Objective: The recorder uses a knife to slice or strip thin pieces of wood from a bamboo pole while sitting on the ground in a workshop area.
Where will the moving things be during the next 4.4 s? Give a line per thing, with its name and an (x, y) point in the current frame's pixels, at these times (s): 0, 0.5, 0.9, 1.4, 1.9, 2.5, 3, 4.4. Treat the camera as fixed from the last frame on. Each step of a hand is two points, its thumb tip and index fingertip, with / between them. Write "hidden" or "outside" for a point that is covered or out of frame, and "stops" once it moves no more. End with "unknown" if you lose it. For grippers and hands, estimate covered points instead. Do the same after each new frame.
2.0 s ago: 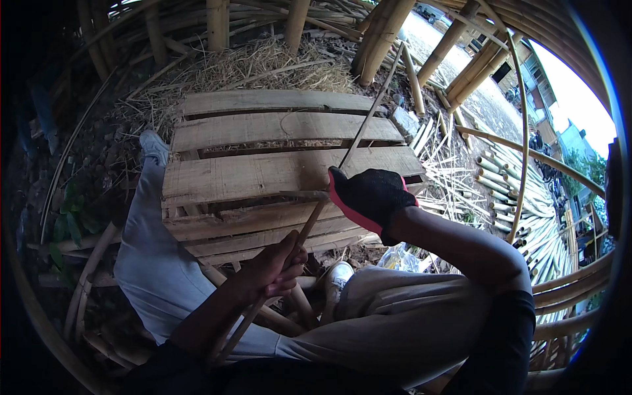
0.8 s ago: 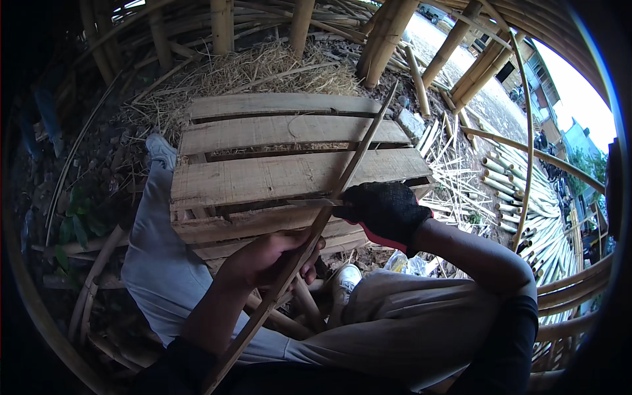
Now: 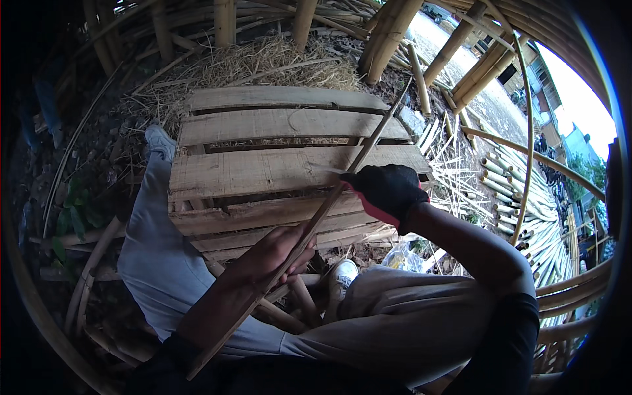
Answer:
long thin bamboo strip: (326, 205) (325, 202) (260, 173) (276, 171) (265, 175) (259, 177) (260, 179) (318, 198)
small knife: (341, 175) (386, 140) (324, 160) (353, 169) (351, 123) (360, 125) (349, 133) (351, 151)
left hand: (310, 221)/(312, 247) (301, 218)/(304, 248) (239, 184)/(251, 218) (249, 190)/(259, 223) (245, 190)/(255, 218) (243, 187)/(254, 219) (246, 185)/(259, 212) (291, 213)/(296, 241)
right hand: (358, 184)/(353, 179) (392, 148)/(391, 153) (353, 192)/(342, 157) (377, 195)/(361, 171) (375, 156)/(364, 128) (363, 132)/(366, 127) (359, 141)/(362, 140) (366, 166)/(367, 173)

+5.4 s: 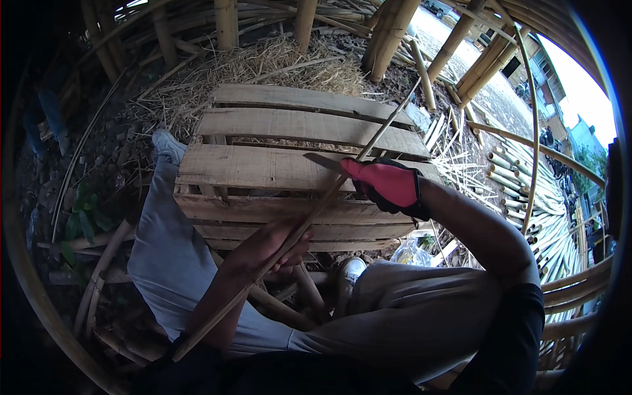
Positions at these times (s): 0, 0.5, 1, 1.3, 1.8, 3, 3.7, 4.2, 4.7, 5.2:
long thin bamboo strip: (326, 199) (325, 196) (333, 205) (337, 194) (349, 176) (344, 176) (352, 172) (343, 174) (344, 176) (339, 180)
small knife: (338, 167) (328, 170) (313, 195) (344, 161) (372, 134) (355, 150) (370, 141) (352, 148) (347, 155) (336, 162)
left hand: (300, 213)/(304, 239) (301, 213)/(306, 236) (312, 221)/(326, 244) (303, 226)/(318, 250) (297, 221)/(308, 241) (292, 226)/(299, 228) (292, 223)/(300, 229) (295, 223)/(305, 229) (293, 221)/(305, 230) (298, 218)/(309, 230)
right hand: (349, 157)/(366, 188) (343, 165)/(354, 191) (326, 202)/(333, 191) (345, 173)/(347, 162) (381, 138)/(386, 151) (366, 155)/(374, 177) (359, 152)/(368, 176) (351, 161)/(360, 184) (348, 174)/(355, 195) (348, 181)/(347, 189)

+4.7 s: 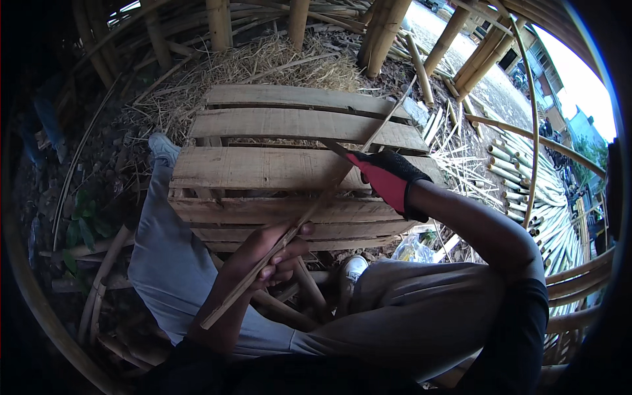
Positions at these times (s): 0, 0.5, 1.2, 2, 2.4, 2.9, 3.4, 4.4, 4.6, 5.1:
long thin bamboo strip: (342, 175) (336, 179) (336, 183) (326, 183) (324, 193) (321, 183) (318, 189) (327, 197) (323, 198) (322, 199)
small knife: (345, 153) (333, 160) (322, 187) hidden hidden (332, 169) (325, 181) (328, 206) (318, 214) (324, 205)
left hand: (291, 221)/(303, 231) (296, 219)/(307, 231) (296, 220)/(311, 234) (271, 224)/(291, 235) (286, 216)/(300, 231) (274, 213)/(304, 220) (287, 211)/(306, 232) (309, 225)/(316, 250) (307, 220)/(313, 249) (304, 218)/(315, 243)
right hand: (346, 172)/(354, 193) (346, 180)/(345, 187) (337, 212)/(331, 207) (327, 189)/(326, 176) (329, 201)/(326, 187) (344, 182)/(346, 174) (340, 199)/(340, 194) (333, 217)/(347, 202) (331, 219)/(349, 204) (337, 206)/(351, 195)

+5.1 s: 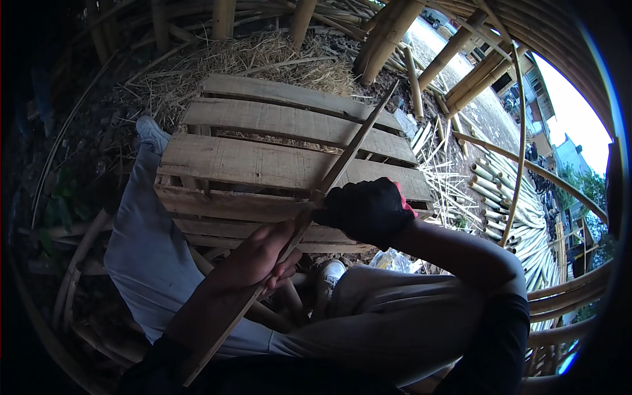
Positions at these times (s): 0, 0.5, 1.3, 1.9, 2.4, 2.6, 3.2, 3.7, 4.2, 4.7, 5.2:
long thin bamboo strip: (315, 200) (314, 204) (320, 199) (326, 186) (305, 186) (308, 182) (298, 193) (309, 199) (316, 201) (313, 203) (303, 200)
small knife: (314, 206) (323, 192) (381, 138) (350, 153) (313, 172) (333, 155) (302, 189) (320, 176) (349, 160) (304, 202) (332, 165)
left hand: (296, 218)/(304, 244) (293, 219)/(303, 245) (288, 218)/(299, 243) (282, 207)/(299, 211) (256, 213)/(288, 219) (265, 202)/(302, 209) (264, 210)/(288, 222) (276, 221)/(288, 238) (282, 226)/(291, 245) (278, 228)/(286, 247) (265, 228)/(276, 241)
right hand: (327, 208)/(342, 200) (340, 194)/(349, 185) (381, 150)/(381, 152) (345, 167)/(348, 168) (332, 190)/(328, 181) (344, 167)/(342, 163) (324, 208)/(315, 197) (340, 188)/(332, 180) (352, 178)/(345, 171) (331, 202)/(325, 198) (341, 184)/(335, 177)

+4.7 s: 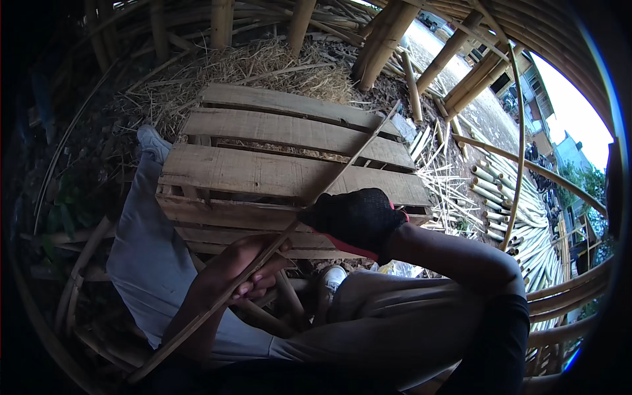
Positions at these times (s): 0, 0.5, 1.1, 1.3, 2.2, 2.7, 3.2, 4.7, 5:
small knife: (300, 209) (327, 172) (306, 209) (318, 189) (330, 194) (340, 176) (316, 210) (334, 152) (331, 154)
left hand: (274, 235)/(283, 253) (261, 235)/(272, 248) (271, 246)/(284, 258) (272, 236)/(285, 248) (274, 242)/(288, 253) (288, 232)/(298, 248) (278, 235)/(288, 249) (276, 226)/(288, 235) (276, 225)/(290, 234)
right hand: (327, 208)/(321, 204) (335, 190)/(330, 183) (327, 215)/(317, 209) (330, 208)/(323, 201) (341, 205)/(329, 195) (345, 193)/(342, 186) (326, 216)/(329, 210) (339, 154)/(356, 186) (335, 156)/(351, 190)

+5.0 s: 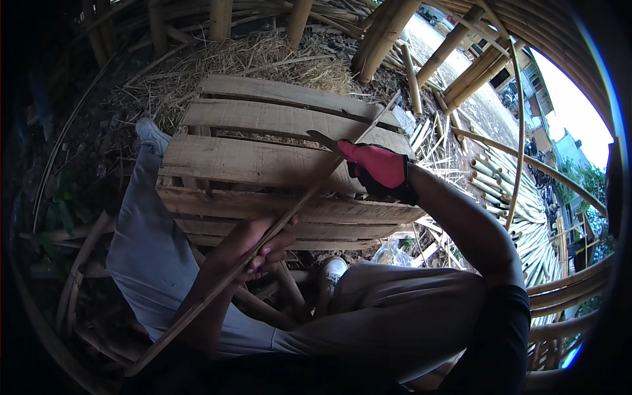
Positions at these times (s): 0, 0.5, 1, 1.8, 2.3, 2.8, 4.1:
small knife: (334, 145) (338, 147) (323, 157) (297, 182) (304, 165) (323, 161) (329, 181)
left hand: (279, 217)/(293, 226) (279, 218)/(292, 225) (279, 218)/(293, 225) (279, 216)/(300, 225) (281, 218)/(303, 224) (279, 216)/(304, 232) (290, 229)/(310, 236)
right hand: (338, 147)/(354, 182) (345, 151)/(356, 187) (333, 154)/(349, 192) (316, 170)/(339, 209) (327, 175)/(311, 171) (330, 182)/(317, 172) (338, 200)/(331, 192)

